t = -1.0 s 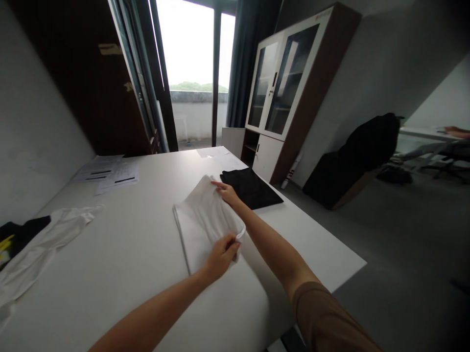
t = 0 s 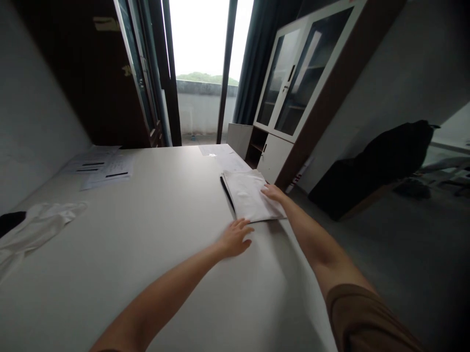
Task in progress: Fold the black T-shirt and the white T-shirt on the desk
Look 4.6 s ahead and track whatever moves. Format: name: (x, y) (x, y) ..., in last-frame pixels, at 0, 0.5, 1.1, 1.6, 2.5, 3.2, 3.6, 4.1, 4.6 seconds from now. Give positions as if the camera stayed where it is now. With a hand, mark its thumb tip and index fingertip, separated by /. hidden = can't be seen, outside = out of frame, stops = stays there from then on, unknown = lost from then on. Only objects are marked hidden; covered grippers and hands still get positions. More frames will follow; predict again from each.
thin white short-sleeved T-shirt: (29, 233) (29, 233) (29, 233) outside (101, 248) (163, 298) (185, 282) (179, 285) (178, 277)
left hand: (250, 243)/(255, 233) (232, 264)/(240, 251) (78, 248)/(77, 237) (20, 275)/(16, 271) (87, 257)/(92, 250) (136, 339)/(157, 309) (102, 255)/(109, 251) (95, 248)/(97, 238) (113, 250)/(111, 242)
right hand: (262, 190)/(264, 185) (245, 209)/(246, 200) (209, 219)/(208, 210) (202, 221)/(201, 214) (197, 227)/(194, 222) (188, 230)/(184, 231) (134, 263)/(132, 256) (121, 242)/(122, 244) (132, 217)/(135, 219)

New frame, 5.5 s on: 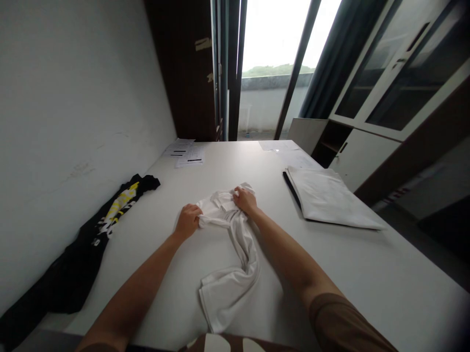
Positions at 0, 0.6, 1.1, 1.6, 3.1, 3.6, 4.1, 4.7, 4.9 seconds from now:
thin white short-sleeved T-shirt: (239, 242) (227, 240) (223, 237) (218, 218) (194, 147) (187, 196) (221, 251) (224, 242) (223, 239)
left hand: (197, 217)/(203, 218) (195, 210)/(189, 197) (181, 208)/(183, 199) (173, 197)/(168, 194) (5, 37)/outside outside (188, 185)/(187, 185) (211, 197)/(209, 190) (212, 195)/(209, 187)
right hand: (235, 195)/(235, 190) (220, 205)/(224, 199) (243, 181)/(243, 184) unknown

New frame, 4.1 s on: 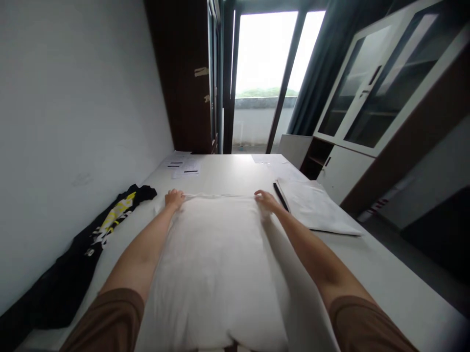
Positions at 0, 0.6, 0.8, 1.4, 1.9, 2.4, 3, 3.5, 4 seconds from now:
thin white short-sleeved T-shirt: (217, 259) (219, 251) (218, 248) (218, 244) (221, 243) (218, 235) (215, 226) stops
left hand: (185, 195)/(184, 195) (207, 207)/(205, 200) (207, 205)/(205, 197) (205, 201)/(204, 194) (221, 208)/(219, 199) (234, 212)/(236, 206) (259, 276)/(260, 278) (254, 255)/(255, 255) (262, 281)/(271, 286)
right hand: (259, 199)/(256, 196) (259, 194)/(257, 192) (251, 194)/(251, 191) (260, 195)/(261, 194) (250, 210)/(250, 203) (260, 198)/(261, 195) (260, 203)/(260, 199) (265, 199)/(266, 196) (260, 203)/(261, 199)

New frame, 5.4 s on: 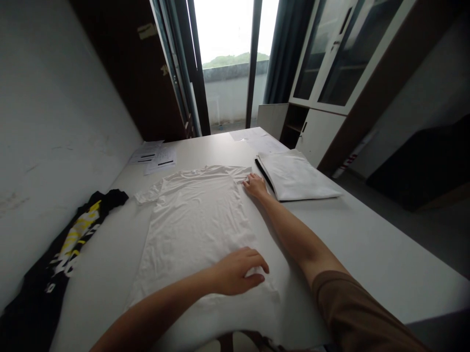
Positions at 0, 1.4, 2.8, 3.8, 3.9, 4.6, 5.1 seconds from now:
thin white short-sleeved T-shirt: (202, 225) (205, 235) stops
left hand: (263, 284)/(270, 276) (163, 201)/(162, 194) (179, 259)/(183, 239) (283, 325)/(290, 289) (284, 329)/(291, 290) (239, 244)/(246, 235) (184, 205)/(181, 197)
right hand: (244, 182)/(246, 176) (243, 184)/(245, 178) (243, 185)/(246, 178) (242, 184)/(241, 177) (244, 182)/(244, 180) (244, 182)/(243, 179) (226, 194)/(225, 185)

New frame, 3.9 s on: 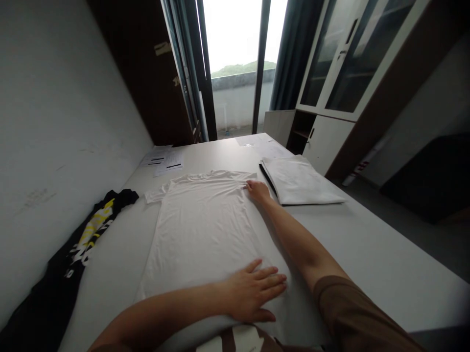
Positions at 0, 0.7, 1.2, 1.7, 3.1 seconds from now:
left hand: (280, 325)/(289, 289) (240, 244)/(247, 235) (190, 206)/(186, 198) (190, 206)/(187, 198) unknown
right hand: (247, 186)/(247, 184) (247, 186)/(246, 183) (229, 197)/(229, 188) (232, 196)/(232, 188) (234, 194)/(235, 189)

